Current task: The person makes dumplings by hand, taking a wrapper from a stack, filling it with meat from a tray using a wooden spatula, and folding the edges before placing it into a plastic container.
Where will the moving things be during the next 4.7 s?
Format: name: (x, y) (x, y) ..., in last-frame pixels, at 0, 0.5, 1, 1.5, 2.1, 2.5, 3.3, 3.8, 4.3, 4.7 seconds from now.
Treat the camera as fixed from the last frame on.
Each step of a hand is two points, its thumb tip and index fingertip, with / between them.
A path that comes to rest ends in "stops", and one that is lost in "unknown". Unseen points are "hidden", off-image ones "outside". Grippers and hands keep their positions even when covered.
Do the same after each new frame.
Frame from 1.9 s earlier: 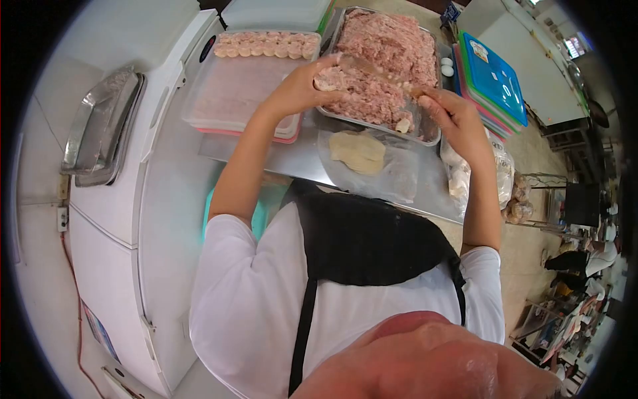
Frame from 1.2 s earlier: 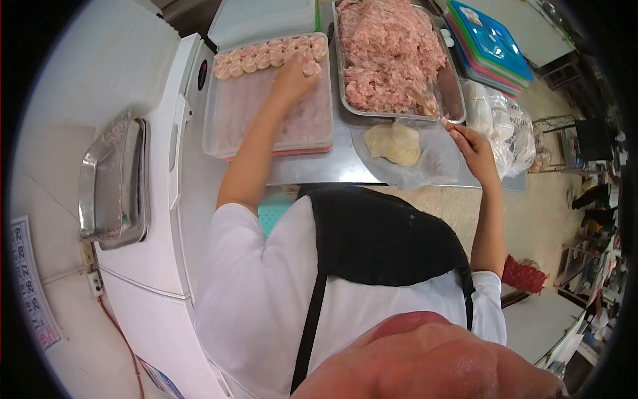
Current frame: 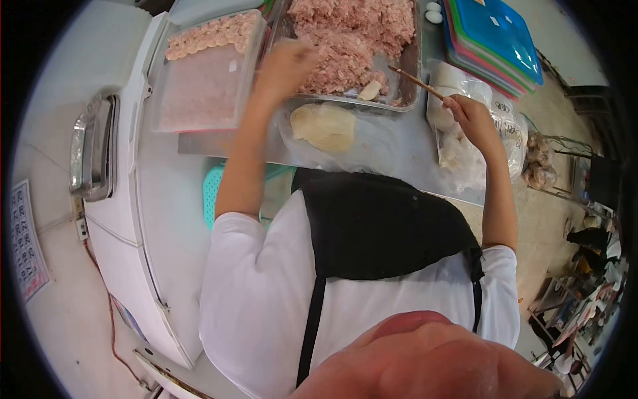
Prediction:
wooden-handled spatula: (423, 85) (393, 91) (386, 101) (358, 76) (313, 42) (333, 59) (353, 70) (366, 70) (325, 77) (257, 73)
round dumpling wrapper: (370, 91) (341, 58) (271, 64) (236, 83) (278, 39) (284, 45) (317, 60) (305, 64) (279, 75) (214, 84)
left hand: (316, 57)/(313, 50) (336, 50)/(331, 45) (257, 59)/(263, 47) (211, 76)/(221, 66) (240, 29)/(266, 15) (246, 31)/(287, 25) (338, 79)/(340, 50) (324, 75)/(312, 60) (294, 90)/(292, 70) (228, 100)/(229, 76)
right hand: (448, 100)/(451, 108) (406, 95)/(412, 96) (400, 105)/(409, 106) (326, 93)/(338, 90) (322, 58)/(321, 54) (361, 76)/(357, 63) (385, 83)/(379, 76) (386, 78)/(387, 73) (364, 87)/(363, 77) (280, 93)/(283, 78)

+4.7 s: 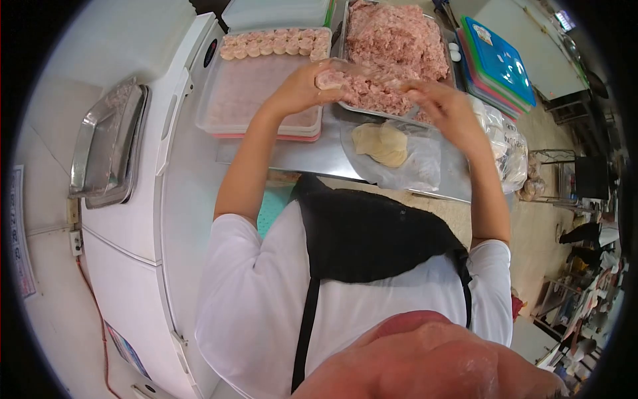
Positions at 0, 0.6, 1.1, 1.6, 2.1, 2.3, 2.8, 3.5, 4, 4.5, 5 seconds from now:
wooden-handled spatula: (385, 80) (427, 120) (431, 109) (435, 114) (433, 110) (429, 118) (413, 79) (420, 94) (421, 90) (442, 93) (431, 104)
round dumpling wrapper: (328, 80) (299, 58) (307, 58) stops
round dumpling wrapper: hidden hidden hidden hidden (403, 138) (392, 118) (397, 69) (372, 76) (379, 76) (397, 78) (416, 98)
left hand: (351, 96)/(346, 77) (301, 65)/(294, 43) (313, 57)/(303, 34) (392, 121)/(393, 112) (401, 130)/(401, 129) (387, 108)/(386, 106) (371, 47)/(389, 46) (358, 58)/(370, 58) (357, 57)/(372, 57) (382, 60)/(388, 57) (422, 110)/(419, 90)
right hand: (409, 101)/(405, 90) (439, 141)/(435, 140) (450, 116)/(455, 122) (445, 112)/(453, 113) (443, 112)/(449, 113) (437, 119)/(439, 122) (425, 89)/(417, 89) (436, 109)/(436, 103) (438, 110)/(434, 100) (458, 104)/(450, 94) (452, 115)/(443, 110)

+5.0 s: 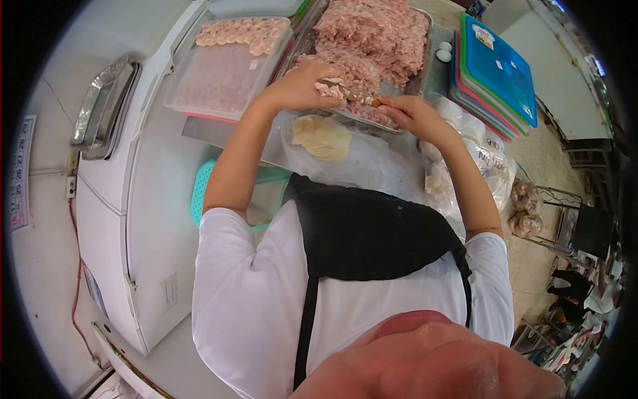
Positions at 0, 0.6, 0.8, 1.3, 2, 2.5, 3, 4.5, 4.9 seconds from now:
wooden-handled spatula: (359, 96) (373, 82) (317, 87) (237, 82) (343, 102) (384, 115) (371, 116) (353, 65) (340, 82)
round dumpling wrapper: (329, 88) (303, 72) (283, 74) (224, 73) (246, 48) stops
round dumpling wrapper: hidden hidden hidden hidden hidden hidden (328, 142) (305, 64) (309, 67)
left hand: (337, 101)/(343, 79) (318, 83)/(323, 53) (293, 90)/(301, 65) (230, 91)/(241, 72) (250, 51)/(244, 28) (280, 84)/(285, 64) (336, 134)/(337, 128) (280, 43)/(312, 44) (272, 50)/(309, 50)
right hand: (383, 110)/(378, 104) (393, 102)/(393, 97) (344, 103)/(342, 93) (252, 95)/(260, 84) (349, 127)/(357, 123) (396, 120)/(405, 122) (384, 123)/(390, 126) (354, 81)/(356, 80) (361, 103)/(362, 93)

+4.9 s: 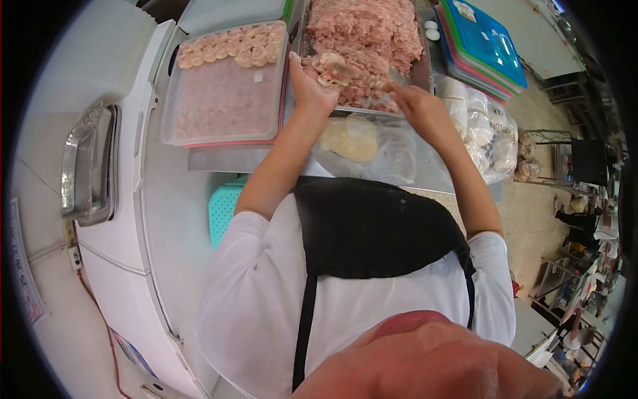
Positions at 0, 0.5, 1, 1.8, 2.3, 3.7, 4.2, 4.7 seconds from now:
wooden-handled spatula: (369, 82) (405, 86) (399, 82) (390, 76) (385, 89) (404, 101) (402, 112) (404, 105)
round dumpling wrapper: (330, 70) (309, 63) (352, 79) (340, 74) (347, 80) hidden (231, 62) (231, 62)
round dumpling wrapper: hidden hidden hidden hidden hidden hidden (356, 131) (355, 109)
left hand: (286, 57)/(324, 52) (287, 53)/(305, 43) (368, 87)/(358, 62) (362, 87)/(351, 75) (367, 96)/(363, 72) (256, 71)/(252, 56) (383, 135)/(383, 131) (369, 113)/(362, 103)
right hand: (395, 100)/(393, 91) (415, 84)/(420, 82) (416, 87)/(409, 86) (417, 88)/(411, 79) (416, 104)/(407, 95) (423, 114)/(426, 121) (418, 118)/(421, 117) (417, 105)/(420, 109)

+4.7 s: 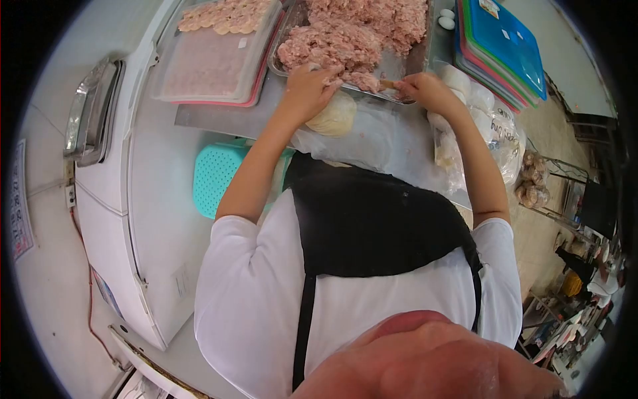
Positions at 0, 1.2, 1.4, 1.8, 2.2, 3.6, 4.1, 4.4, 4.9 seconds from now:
wooden-handled spatula: (386, 84) (332, 31) (333, 35) (340, 41) (362, 43) (238, 64) (323, 67) (340, 70) (373, 85)
round dumpling wrapper: (324, 80) (302, 20) (302, 26) (304, 24) (326, 32) (217, 54) (200, 35) (217, 25) (210, 31)
left hand: (339, 85)/(335, 74) (270, 3)/(298, 0) (275, 5)/(308, 5) (282, 3)/(311, 2) (345, 47)/(352, 23) (232, 71)/(234, 57) (204, 41)/(198, 26) (218, 29)/(210, 10) (308, 105)/(310, 94)
right hand: (399, 85)/(405, 91) (347, 51)/(349, 38) (353, 54)/(354, 42) (367, 55)/(367, 44) (394, 60)/(387, 54) (260, 74)/(269, 59) (327, 84)/(333, 77) (345, 82)/(352, 88) (383, 88)/(394, 92)

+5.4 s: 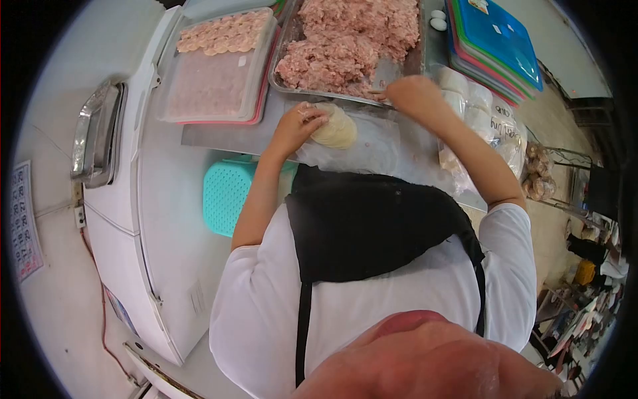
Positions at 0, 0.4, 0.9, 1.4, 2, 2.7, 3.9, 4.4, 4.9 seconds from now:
wooden-handled spatula: (377, 93) (381, 84) (361, 53) (338, 53) (351, 40) (344, 64) (248, 80) (361, 79) (407, 76)
round dumpling wrapper: (327, 121) (316, 106) (296, 47) (300, 38) (299, 27) (311, 57) (195, 83) (190, 59) (185, 58)
left hand: (323, 120)/(321, 115) (302, 95)/(305, 94) (277, 40)/(289, 30) (270, 18)/(307, 19) (311, 40)/(308, 7) (328, 65)/(316, 48) (219, 90)/(220, 70) (198, 59)/(187, 45) (236, 71)/(236, 54)
right hand: (395, 96)/(399, 95) (403, 85)/(409, 84) (376, 61)/(373, 78) (353, 72)/(357, 62) (373, 56)/(366, 62) (374, 72)/(371, 62) (267, 94)/(275, 79) (369, 111)/(374, 106) (423, 77)/(437, 83)

